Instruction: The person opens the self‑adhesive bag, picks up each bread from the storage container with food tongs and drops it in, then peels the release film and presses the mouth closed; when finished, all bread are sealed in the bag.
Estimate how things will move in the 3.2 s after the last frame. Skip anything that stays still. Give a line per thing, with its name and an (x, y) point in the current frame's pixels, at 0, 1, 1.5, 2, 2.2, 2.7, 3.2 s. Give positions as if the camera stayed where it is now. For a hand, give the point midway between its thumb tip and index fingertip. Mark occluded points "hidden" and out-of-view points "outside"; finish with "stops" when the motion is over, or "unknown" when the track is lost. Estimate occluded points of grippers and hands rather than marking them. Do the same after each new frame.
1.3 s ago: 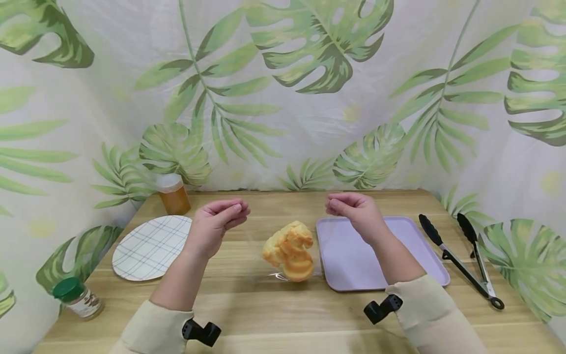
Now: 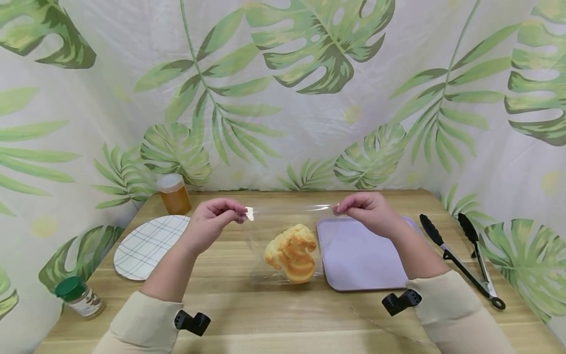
left hand: (232, 211) (239, 212) (245, 210) (248, 216) (244, 217) (239, 216) (238, 216)
right hand: (330, 211) (327, 213) (324, 205) (267, 212) (269, 221) (319, 216) (308, 224)

